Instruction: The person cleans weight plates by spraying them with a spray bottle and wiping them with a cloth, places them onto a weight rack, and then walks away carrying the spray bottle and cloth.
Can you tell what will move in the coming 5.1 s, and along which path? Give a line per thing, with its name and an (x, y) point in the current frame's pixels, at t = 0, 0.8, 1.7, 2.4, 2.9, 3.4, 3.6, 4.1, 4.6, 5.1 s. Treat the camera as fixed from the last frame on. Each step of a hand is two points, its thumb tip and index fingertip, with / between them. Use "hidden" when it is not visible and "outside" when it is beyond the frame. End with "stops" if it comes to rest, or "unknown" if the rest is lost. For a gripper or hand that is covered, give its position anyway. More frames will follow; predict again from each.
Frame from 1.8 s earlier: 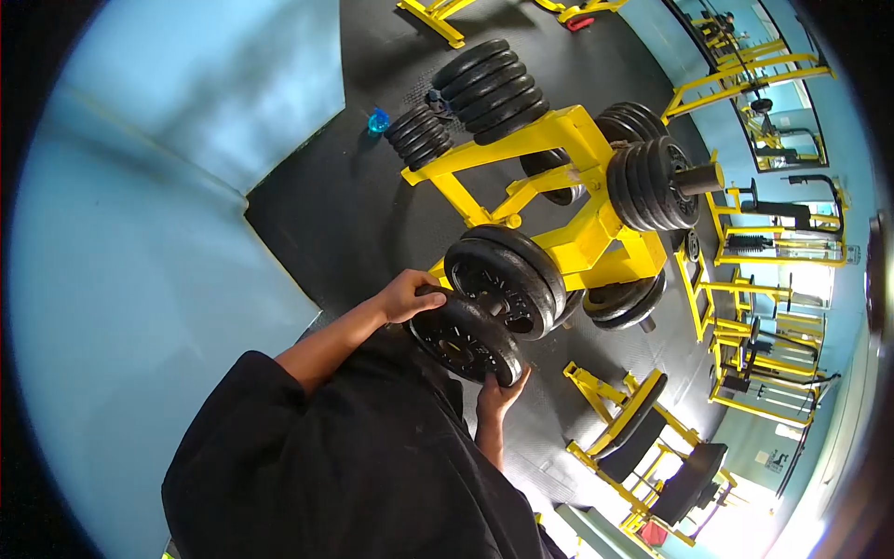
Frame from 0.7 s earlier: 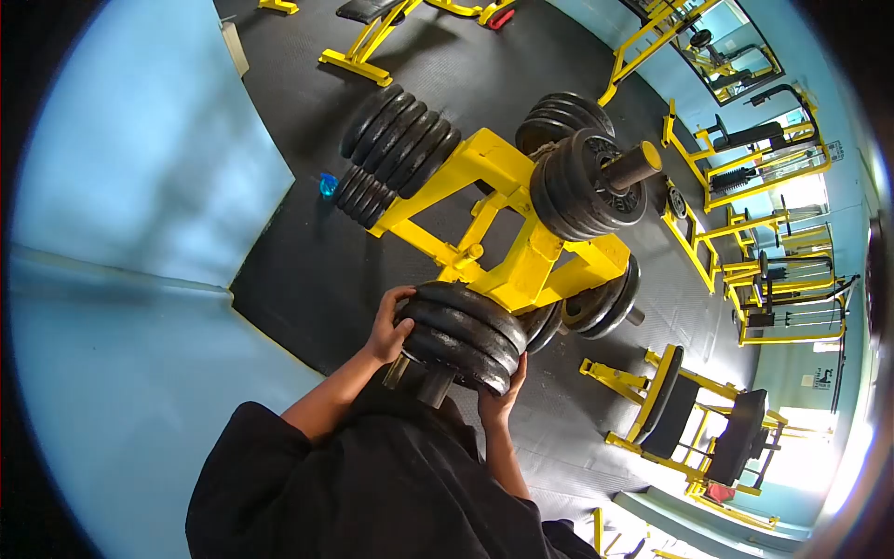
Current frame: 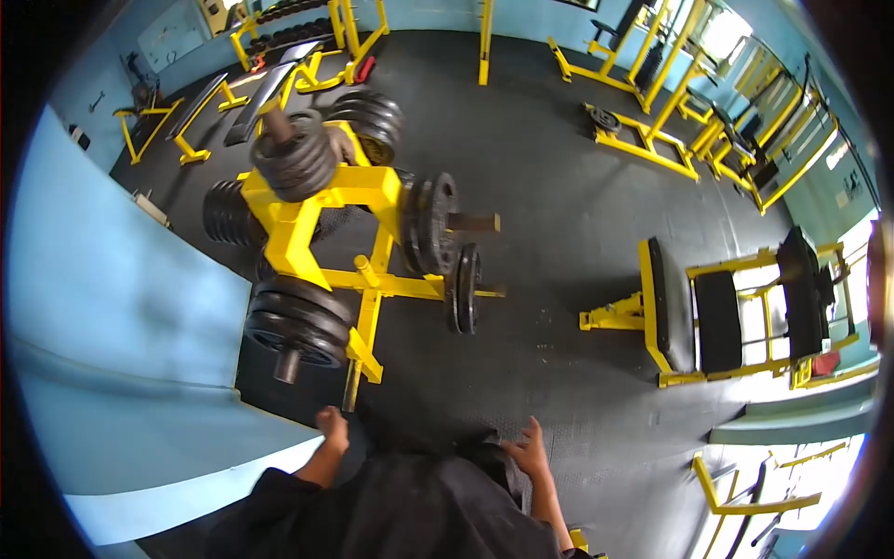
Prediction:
blue spray bottle: (271, 275) (271, 275) (271, 275) (271, 275) (271, 275) (271, 275) (271, 275) (271, 275) (263, 230) (229, 152)
gray and blue cloth: hidden hidden (308, 227) (308, 227) (308, 227) (308, 227) (308, 227) (308, 227) (297, 214) (245, 173)
left hand: (333, 404)/(337, 405) (566, 252)/(564, 253) (463, 154)/(464, 155) (377, 121)/(376, 127) (379, 138)/(384, 146) (322, 163)/(328, 166) (309, 190)/(310, 202) (306, 228)/(299, 240) (296, 204)/(295, 213) (248, 166)/(245, 176)
right hand: (499, 445)/(532, 418) (614, 326)/(617, 324) (569, 134)/(569, 135) (464, 87)/(464, 90) (334, 89)/(335, 91) (264, 156)/(260, 162) (258, 197)/(255, 203) (274, 269)/(265, 280) (261, 227)/(260, 230) (231, 149)/(230, 149)

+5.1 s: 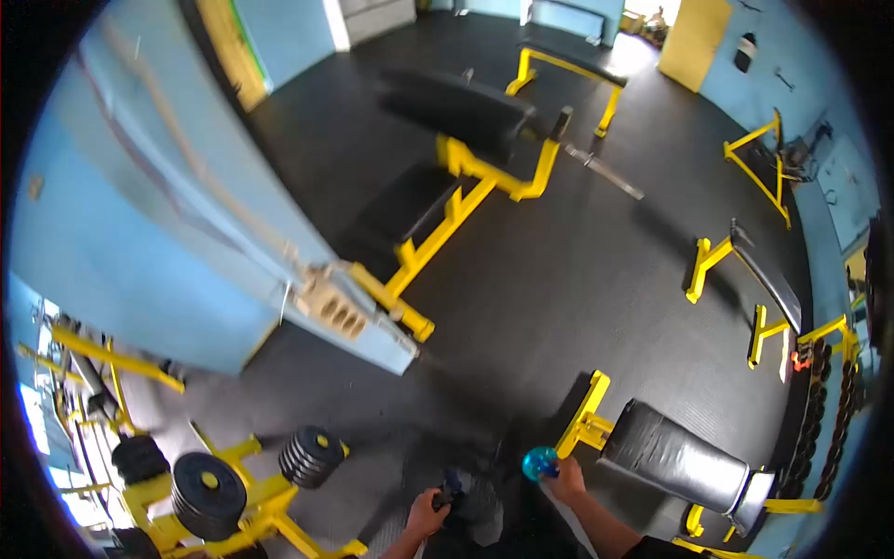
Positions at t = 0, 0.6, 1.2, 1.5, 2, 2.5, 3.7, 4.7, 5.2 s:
blue spray bottle: (541, 464) (598, 388) (634, 360) (649, 347) (716, 240) (712, 229) (722, 145) (731, 108) (731, 123)
gray and blue cloth: (450, 491) (474, 361) (571, 218) (634, 197) (654, 164) (682, 133) (678, 84) (689, 84) (724, 91)
left hand: (447, 505)/(437, 491) (480, 363)/(463, 346) (572, 222)/(565, 211) (636, 194)/(626, 188) (656, 161)/(647, 157) (682, 130)/(677, 128) (678, 84)/(675, 83) (690, 84)/(687, 83) (724, 90)/(723, 90)
right hand: (538, 475)/(550, 466) (601, 394)/(606, 386) (641, 354)/(639, 362) (648, 341)/(647, 352) (719, 238)/(717, 248) (715, 224)/(714, 232) (719, 141)/(721, 146) (730, 106)/(733, 110) (732, 122)/(732, 127)

